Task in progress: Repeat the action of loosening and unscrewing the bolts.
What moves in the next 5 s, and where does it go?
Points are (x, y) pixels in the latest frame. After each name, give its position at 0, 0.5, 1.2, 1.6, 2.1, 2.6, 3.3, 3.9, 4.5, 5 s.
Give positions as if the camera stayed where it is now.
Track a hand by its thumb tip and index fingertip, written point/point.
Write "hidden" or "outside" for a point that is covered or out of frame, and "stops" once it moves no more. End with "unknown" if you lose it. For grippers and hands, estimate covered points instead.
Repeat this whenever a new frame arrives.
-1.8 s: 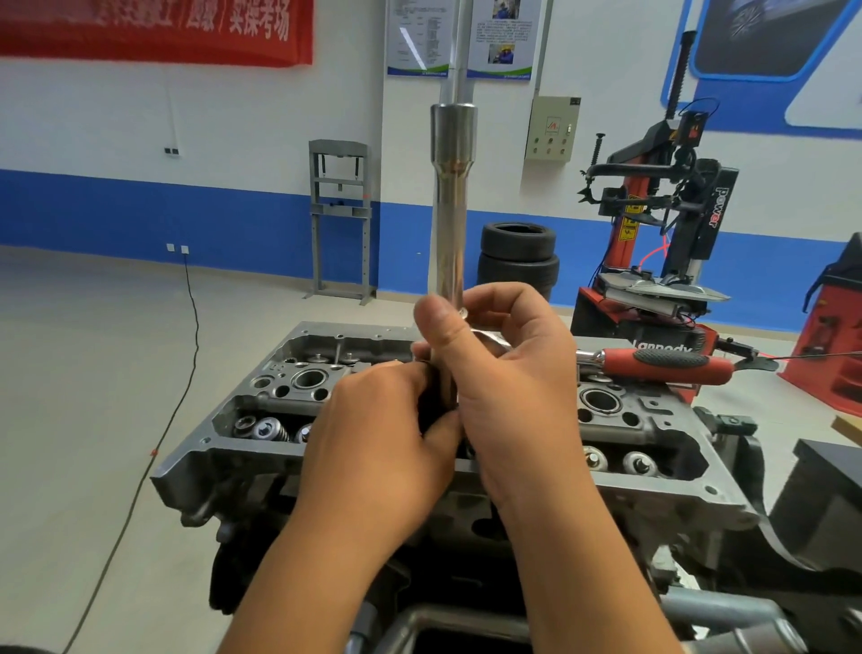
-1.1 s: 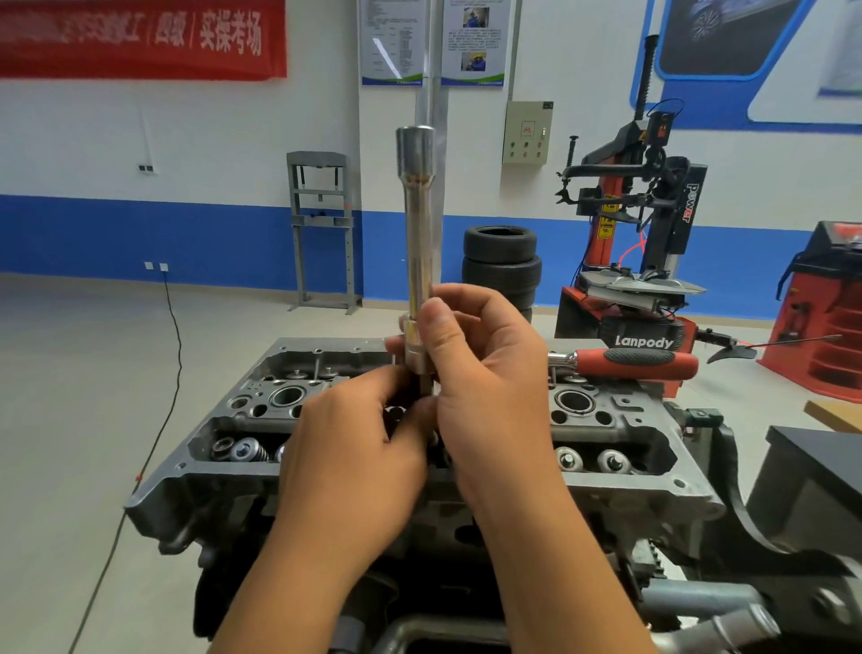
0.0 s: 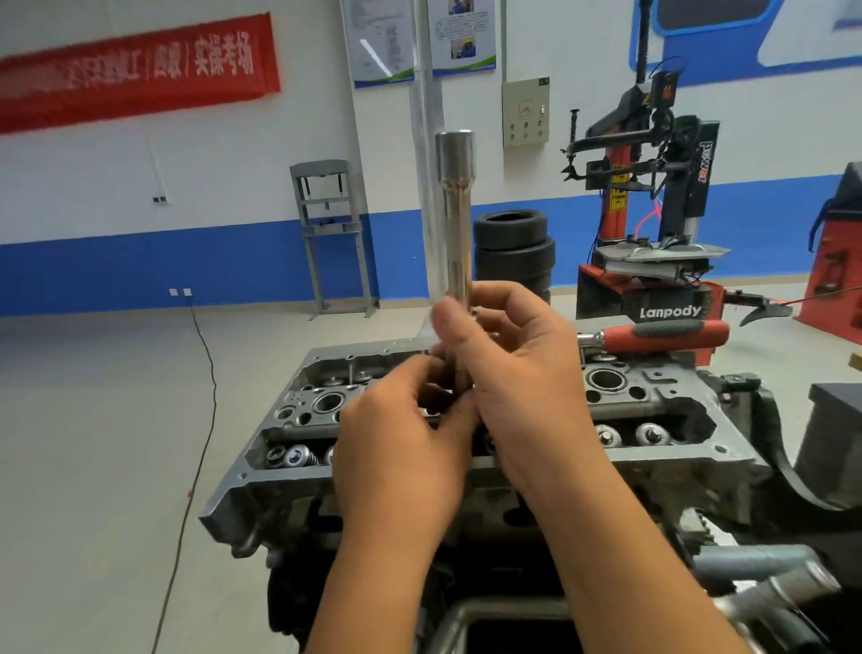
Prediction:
steel extension bar with bit socket: (458, 267) (461, 269) (447, 269) (446, 259) (417, 256) (459, 252) (455, 248) (455, 214) (455, 167) (452, 175)
long dark cylinder head bolt: hidden hidden hidden hidden hidden hidden (459, 415) (455, 402) (455, 392) (456, 391)
left hand: (480, 383)/(472, 379) (481, 383)/(471, 366) (473, 386)/(478, 366) (469, 380)/(475, 381) (455, 396)/(458, 400) (479, 390)/(470, 376) (426, 397)/(440, 378) (463, 395)/(469, 405) (466, 394)/(467, 416) (457, 368)/(459, 410)
right hand: (439, 308)/(443, 306) (432, 318)/(441, 309) (451, 288)/(440, 305) (441, 276)/(424, 309) (419, 273)/(410, 299) (433, 267)/(437, 293) (464, 217)/(429, 290) (469, 186)/(438, 263) (451, 175)/(426, 248) (463, 171)/(430, 241)

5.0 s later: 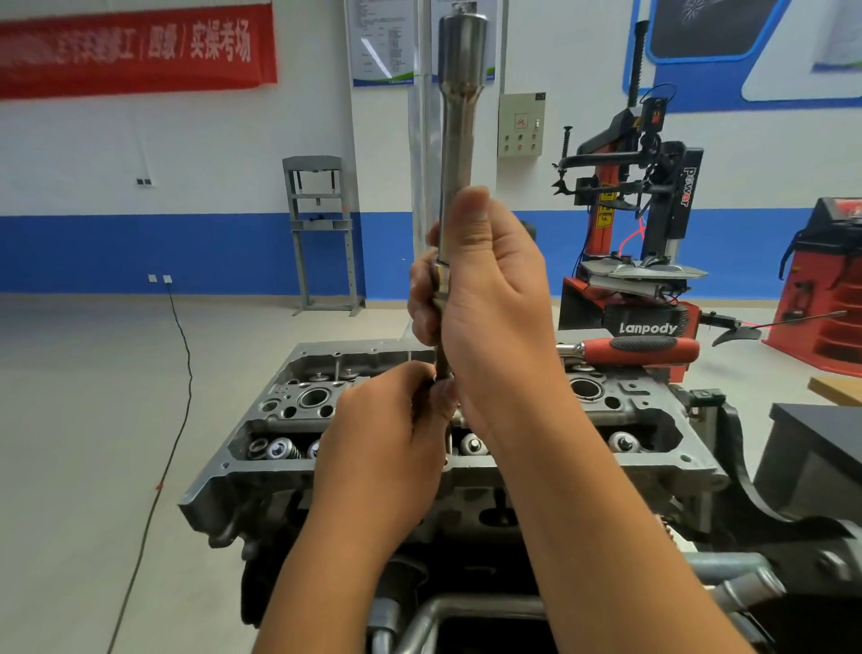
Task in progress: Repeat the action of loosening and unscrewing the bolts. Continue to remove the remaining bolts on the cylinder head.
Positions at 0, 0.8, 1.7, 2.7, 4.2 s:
steel extension bar with bit socket: (451, 186) (684, 277) hidden hidden (321, 348)
ratchet wrench with red handle: (585, 351) hidden hidden hidden (523, 353)
long dark cylinder head bolt: (442, 391) (474, 389) hidden hidden hidden
left hand: (444, 370)/(444, 410) (461, 270)/(473, 305) unknown
right hand: (462, 183)/(426, 247) (745, 230)/(652, 256) unknown

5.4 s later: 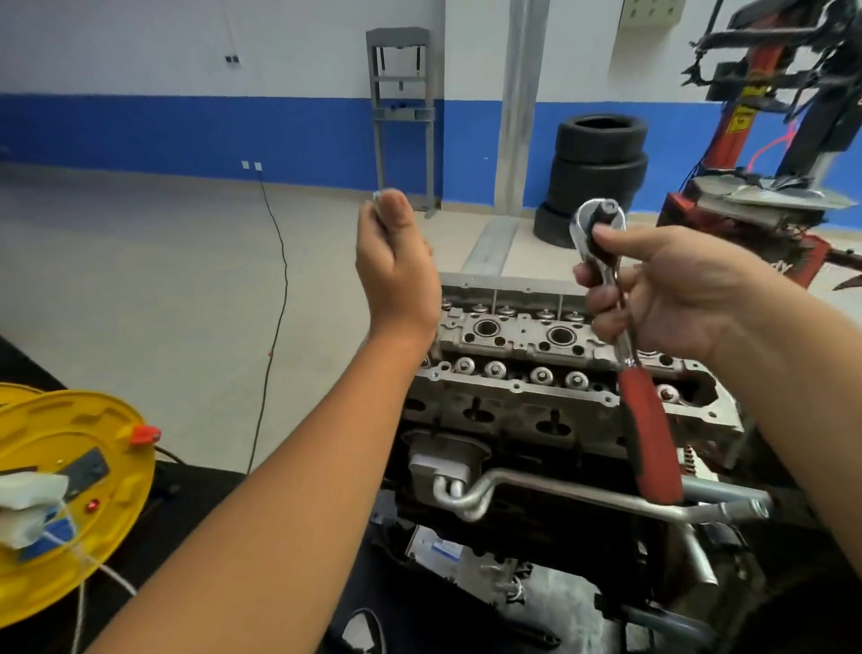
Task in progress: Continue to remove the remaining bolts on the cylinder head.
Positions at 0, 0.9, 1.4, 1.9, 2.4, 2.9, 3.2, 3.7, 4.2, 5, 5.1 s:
steel extension bar with bit socket: (381, 216) (401, 200) (326, 229) (335, 277) (341, 254) (346, 272) (350, 275) (337, 263) (352, 263) (332, 280) (333, 282)
ratchet wrench with red handle: (626, 351) (598, 370) (586, 374) (538, 366) (488, 348) (378, 160) (464, 162) (405, 180) (493, 194) (433, 169) (396, 178)
left hand: (382, 189)/(412, 225) (401, 190)/(427, 242) (268, 171)/(332, 207) (283, 185)/(327, 229) (306, 177)/(351, 229) (325, 187)/(357, 248) (341, 188)/(357, 246) (307, 170)/(345, 234) (350, 124)/(363, 194) (389, 187)/(368, 200) (392, 186)/(373, 194)
right hand: (586, 237)/(583, 254) (549, 245)/(551, 264) (530, 252)/(556, 264) (482, 274)/(502, 262) (417, 261)/(445, 249) (328, 194)/(341, 158) (328, 199)/(336, 162) (435, 207)/(415, 152) (494, 200)/(535, 207) (442, 182)/(473, 167) (389, 234)/(431, 189)

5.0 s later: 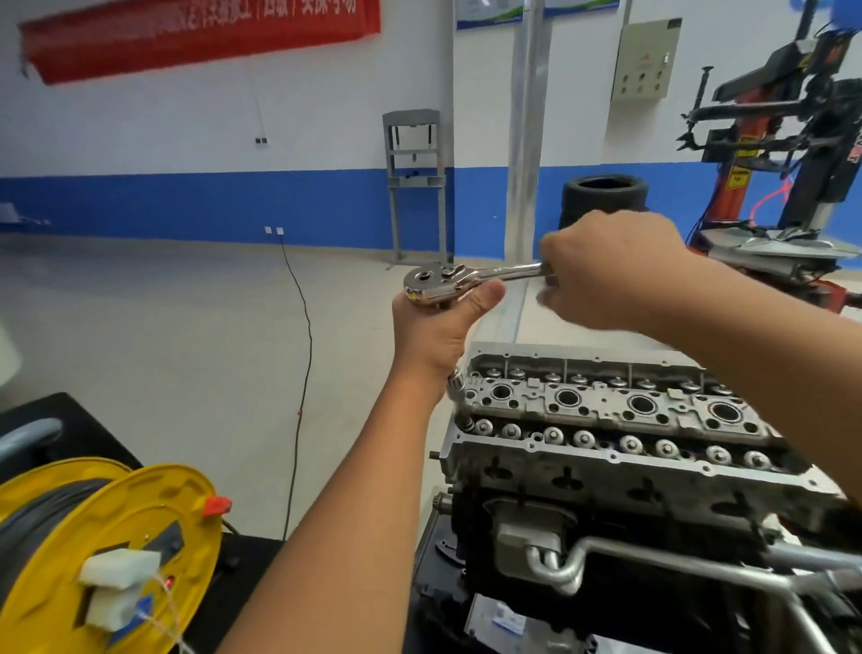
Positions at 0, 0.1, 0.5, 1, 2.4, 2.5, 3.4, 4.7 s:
ratchet wrench with red handle: (535, 270) (519, 284) (515, 264) (525, 247) (562, 329) (519, 342) (560, 341) (572, 258)
left hand: (499, 286)/(482, 298) (508, 288)/(488, 293) (453, 341)/(467, 338) (440, 350)/(447, 340) (464, 345)/(469, 332) (458, 345)/(466, 328) (460, 349)/(467, 346) (459, 359)/(465, 360)
right hand: (544, 281)/(572, 268) (511, 329)/(551, 294) (532, 254)/(516, 265) (490, 253)/(479, 265) (488, 327)/(501, 316) (477, 330)/(495, 325) (475, 333)/(488, 325) (500, 266)/(413, 259)

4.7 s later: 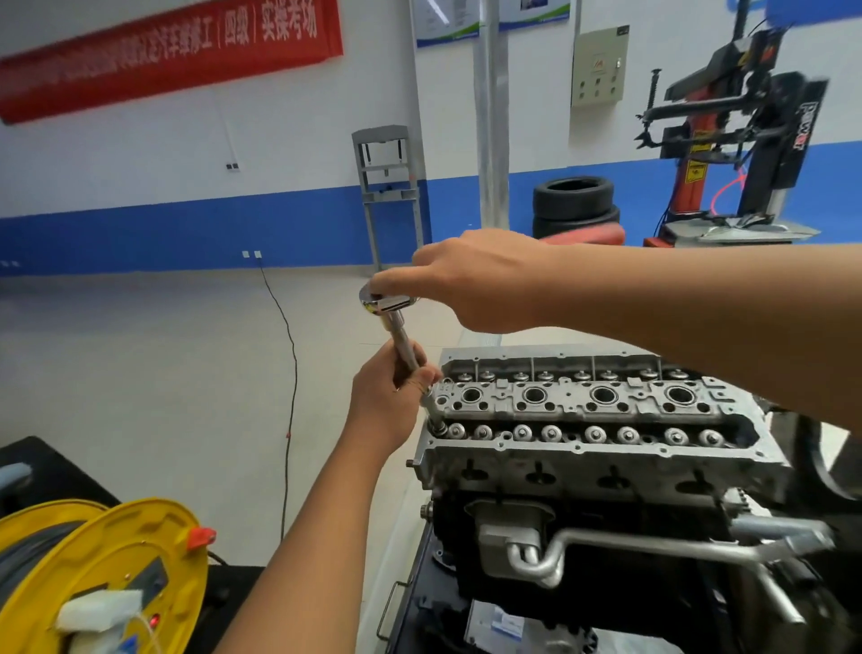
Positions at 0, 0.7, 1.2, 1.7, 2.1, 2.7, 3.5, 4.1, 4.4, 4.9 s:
steel extension bar with bit socket: (412, 365) (429, 348) (424, 350) (414, 353) (420, 352) (408, 354) (417, 353) (417, 358) (417, 351) (414, 346)
ratchet wrench with red handle: (498, 263) (526, 278) (527, 243) (610, 361) (622, 372) stops
left hand: (424, 367)/(428, 367) (441, 354)/(442, 353) (438, 356)/(442, 356) (422, 353)/(430, 344) (435, 355)/(427, 354) (416, 374)/(418, 356) (432, 375)/(422, 360) (420, 366)/(422, 345) (413, 362)/(432, 344) (414, 368)/(428, 348)
right hand: (449, 274)/(365, 274) (482, 270)/(420, 244) (454, 219)/(421, 202) (545, 366)/(530, 349) (430, 307)/(426, 304) (401, 320)/(390, 344) (397, 328)/(406, 347) (396, 341)/(406, 349) (404, 330)/(400, 354) (396, 349)/(408, 354)

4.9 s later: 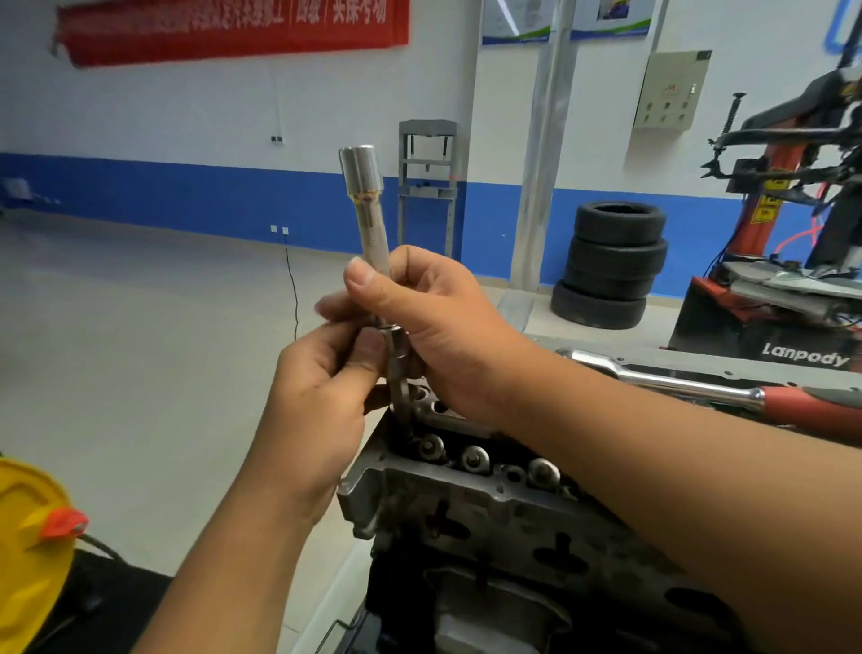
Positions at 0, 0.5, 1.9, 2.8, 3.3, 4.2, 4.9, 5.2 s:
left hand: (376, 324)/(408, 297) (390, 311)/(410, 292) (375, 321)/(393, 283) (412, 314)/(399, 282) (417, 330)/(400, 319) (385, 310)/(421, 278) (394, 306)/(395, 293) (358, 305)/(411, 305)
right hand: (349, 280)/(369, 297) (361, 262)/(364, 284) (372, 259)/(359, 281) (370, 255)/(369, 282) (361, 275)/(373, 290) (362, 273)/(342, 303) (356, 291)/(363, 290) (363, 271)/(354, 294)

